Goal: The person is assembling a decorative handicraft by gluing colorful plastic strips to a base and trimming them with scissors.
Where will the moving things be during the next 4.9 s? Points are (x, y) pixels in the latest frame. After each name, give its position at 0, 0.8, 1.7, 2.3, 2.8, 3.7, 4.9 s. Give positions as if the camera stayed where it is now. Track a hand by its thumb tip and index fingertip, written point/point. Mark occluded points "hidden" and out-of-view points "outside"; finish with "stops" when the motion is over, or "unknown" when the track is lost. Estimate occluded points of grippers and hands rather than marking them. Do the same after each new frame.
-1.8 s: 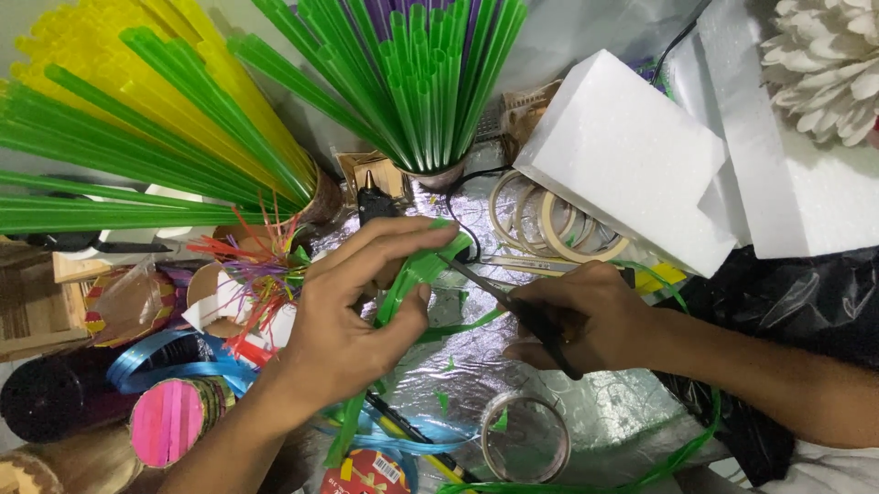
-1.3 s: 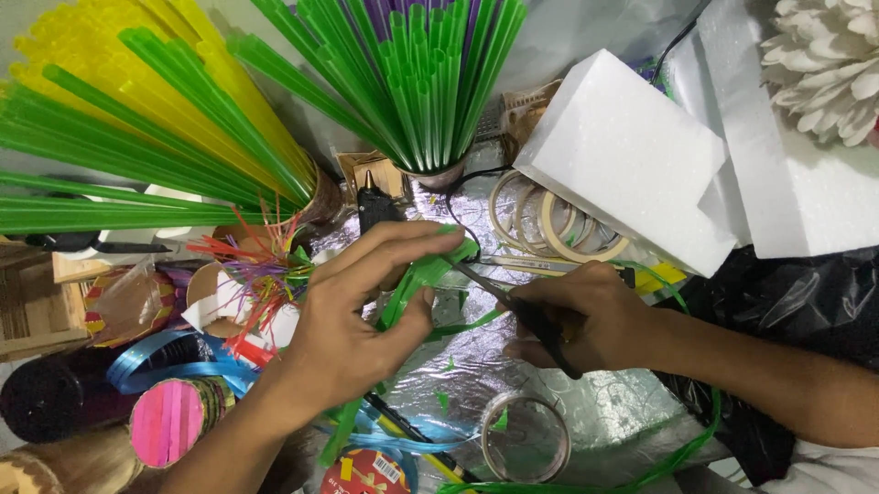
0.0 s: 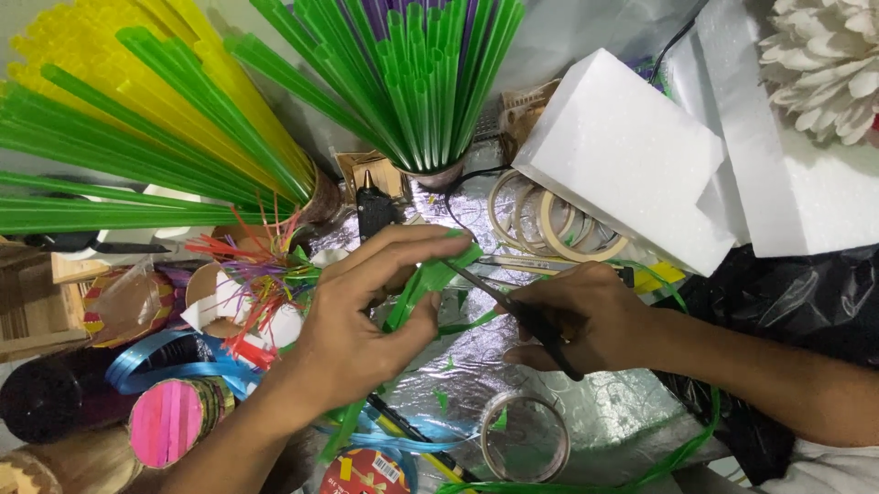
black-handled scissors: (516, 307) (516, 308) (515, 309) (515, 310) (516, 310) (531, 289) (542, 269)
flattened green plastic strip: (402, 306) (401, 308) (407, 313) (409, 316) (412, 319) hidden (377, 423)
left hand: (432, 295)/(461, 243) (434, 296)/(463, 245) (437, 305)/(471, 252) (439, 309)/(477, 255) (442, 310)/(481, 257) (460, 381)/(470, 376) (498, 305)/(478, 275)
right hand: (509, 365)/(501, 305) (509, 367)/(502, 303) (510, 364)/(506, 302) (510, 366)/(506, 305) (510, 365)/(507, 304) (504, 330)/(505, 285) (506, 310)/(516, 281)

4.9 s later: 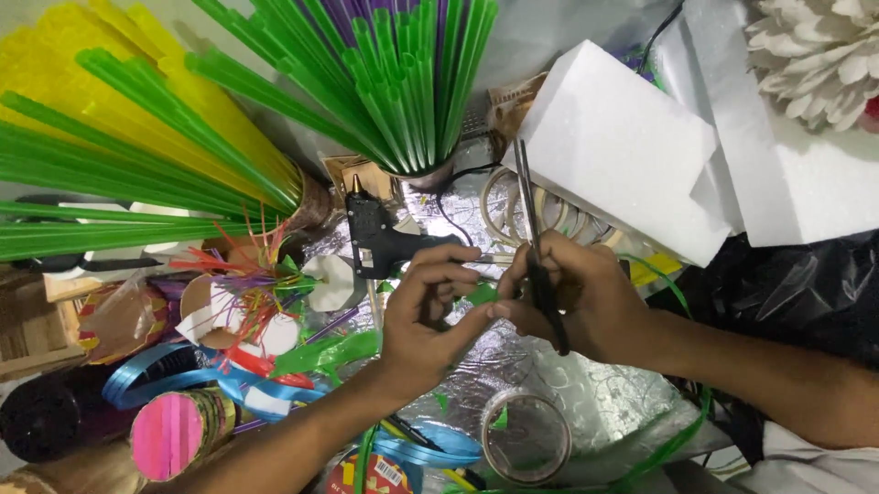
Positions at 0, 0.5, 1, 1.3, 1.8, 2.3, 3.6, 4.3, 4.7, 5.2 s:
black-handled scissors: (537, 268) (551, 263) (530, 294) (513, 309) (510, 302) (507, 300) (509, 309) stops
small green plastic piece: (482, 294) (495, 289) (439, 251) (441, 250) (452, 245) (436, 238) (441, 255) (448, 259) (446, 260) (449, 268)
left hand: (494, 305)/(472, 276) (492, 304)/(485, 289) (442, 271)/(430, 253) (442, 275)/(435, 256) (436, 279)/(445, 256) (426, 270)/(423, 245) (436, 276)/(405, 277) (447, 274)/(421, 282) (444, 277)/(415, 288) (445, 278)/(414, 277)
right hand: (502, 310)/(511, 280) (500, 296)/(516, 271) (496, 330)/(504, 295) (492, 364)/(499, 313) (493, 354)/(500, 313) (493, 338)/(499, 306) (490, 371)/(494, 314) (488, 370)/(496, 321) (485, 386)/(497, 338) (486, 380)/(501, 331)

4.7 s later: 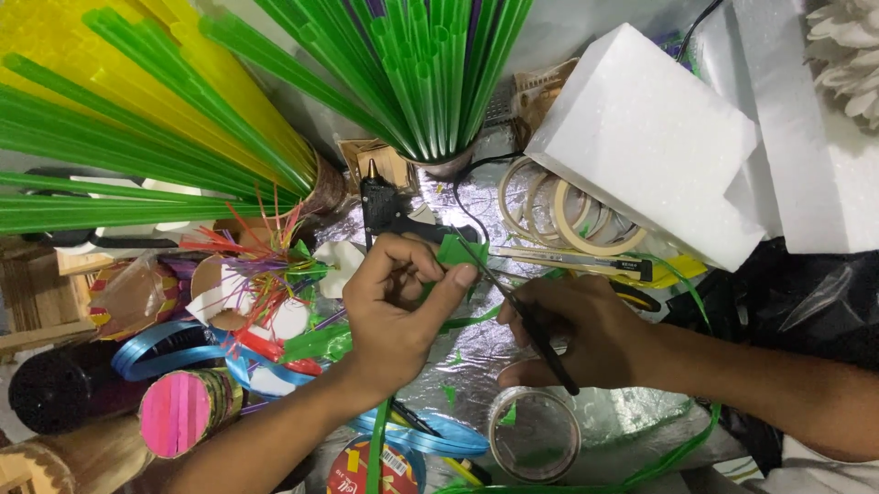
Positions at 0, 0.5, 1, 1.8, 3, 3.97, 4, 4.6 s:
black-handled scissors: (519, 307) (516, 305) (519, 305) (520, 306) (521, 307) (637, 324) (637, 325) (584, 324)
flattened green plastic strip: (378, 432) (378, 432) (378, 432) (378, 432) (378, 432) (378, 432) (378, 432) (410, 418)
small green plastic piece: (461, 252) (464, 261) (462, 258) (465, 263) (461, 264) (456, 175) (453, 211) hidden
left hand: (458, 270)/(428, 281) (460, 271)/(428, 269) (452, 269)/(421, 267) (460, 271)/(427, 268) (457, 268)/(427, 261) (452, 296)/(499, 236) (435, 311)/(482, 251) (413, 327)/(411, 323)
right hand: (496, 384)/(509, 335) (497, 378)/(514, 328) (501, 371)/(514, 323) (503, 381)/(514, 325) (504, 380)/(516, 317) (655, 395)/(635, 307) (654, 396)/(629, 306) (624, 386)/(574, 297)

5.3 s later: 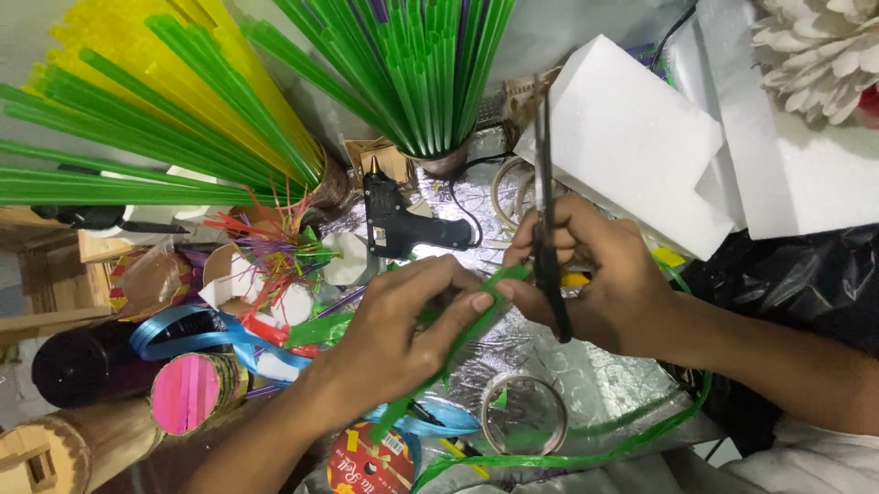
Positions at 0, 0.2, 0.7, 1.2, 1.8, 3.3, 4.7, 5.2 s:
black-handled scissors: (545, 240) (565, 227) (581, 210) (576, 212) (539, 280) (536, 286) (552, 287) (564, 264)
flattened green plastic strip: (446, 353) (464, 323) (462, 296) (439, 295) (399, 325) (419, 322) (415, 320) (425, 331)
left hand: (482, 298)/(476, 309) (486, 291)/(480, 299) (484, 291)/(469, 261) (462, 278)/(478, 255) (414, 282)/(425, 220) (436, 290)/(455, 228) (434, 302)/(455, 229) (497, 393)/(539, 315)
right hand: (504, 297)/(520, 246) (511, 288)/(531, 239) (518, 275)/(544, 232) (524, 275)/(539, 223) (545, 372)/(549, 295) (551, 373)/(528, 297) (585, 373)/(560, 306) (547, 329)/(547, 286)

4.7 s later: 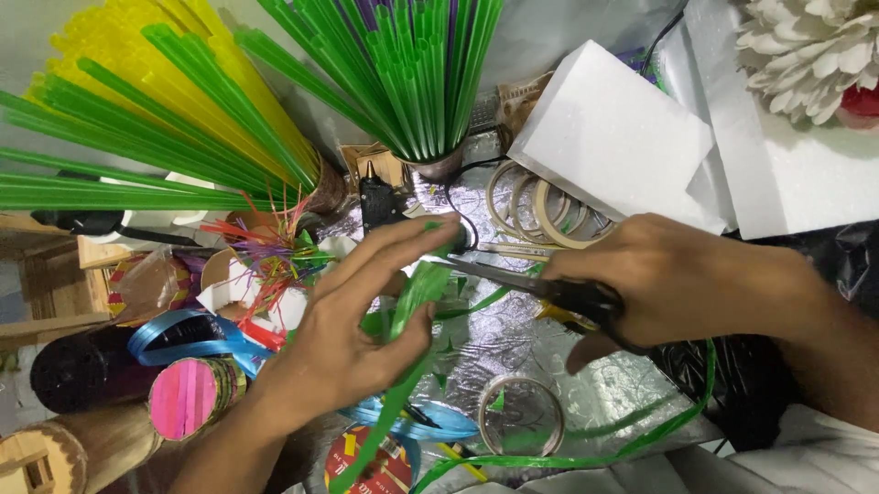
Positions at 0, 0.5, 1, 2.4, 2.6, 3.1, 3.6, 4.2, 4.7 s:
black-handled scissors: (547, 290) (556, 266) (577, 225) (530, 281) (503, 290) (492, 289) (492, 289) (502, 289) (500, 289)
flattened green plastic strip: (409, 322) (418, 334) (426, 345) stops
small green plastic piece: hidden (531, 301) (522, 283) (437, 252) (426, 248) (436, 253) (438, 252) (449, 241) (451, 241)
left hand: (428, 305)/(448, 233) (491, 395)/(533, 316) (489, 346)/(503, 277) (434, 272)/(418, 262) (432, 274)/(403, 246) (441, 270)/(397, 256) (448, 267)/(406, 265) (414, 264)/(390, 255) outside
right hand: (580, 375)/(554, 308) (540, 331)/(540, 288) (537, 309)/(548, 260) (499, 346)/(502, 284) (496, 384)/(493, 295) (491, 382)/(491, 294) (489, 385)/(488, 301) (498, 381)/(493, 304) (486, 368)/(487, 303)

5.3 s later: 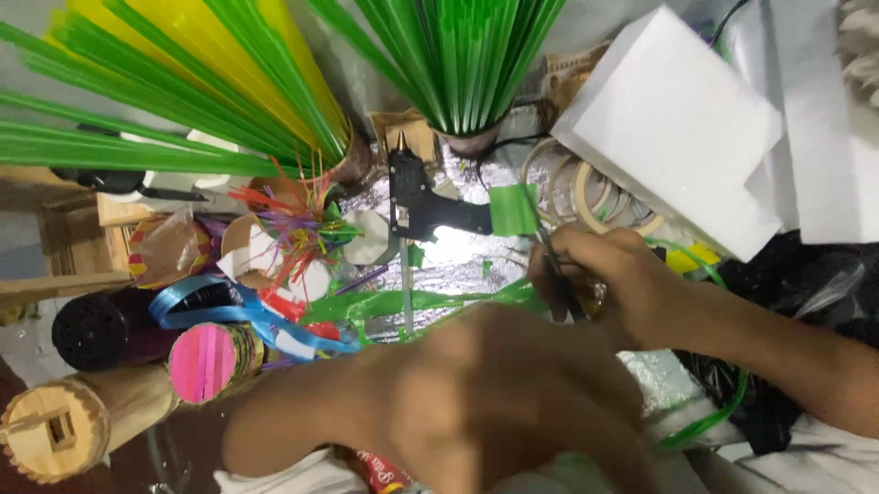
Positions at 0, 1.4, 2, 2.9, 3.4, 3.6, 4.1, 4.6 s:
small green plastic piece: (512, 210) (494, 225) (492, 230) (492, 230) (491, 229) (491, 229) (496, 234) (497, 235)
left hand: (568, 394)/(601, 409) (506, 238)/(505, 243) (503, 242)/(498, 254) (502, 241)/(492, 255) (501, 240)/(488, 255) (501, 240)/(489, 252) (504, 247)/(497, 258) (505, 245)/(497, 259)
right hand: (531, 344)/(538, 288) (531, 369)/(538, 297) (535, 380)/(535, 302) (535, 374)/(530, 298) (533, 373)/(540, 301) (536, 374)/(531, 297) (542, 391)/(544, 310) (539, 390)/(551, 308)

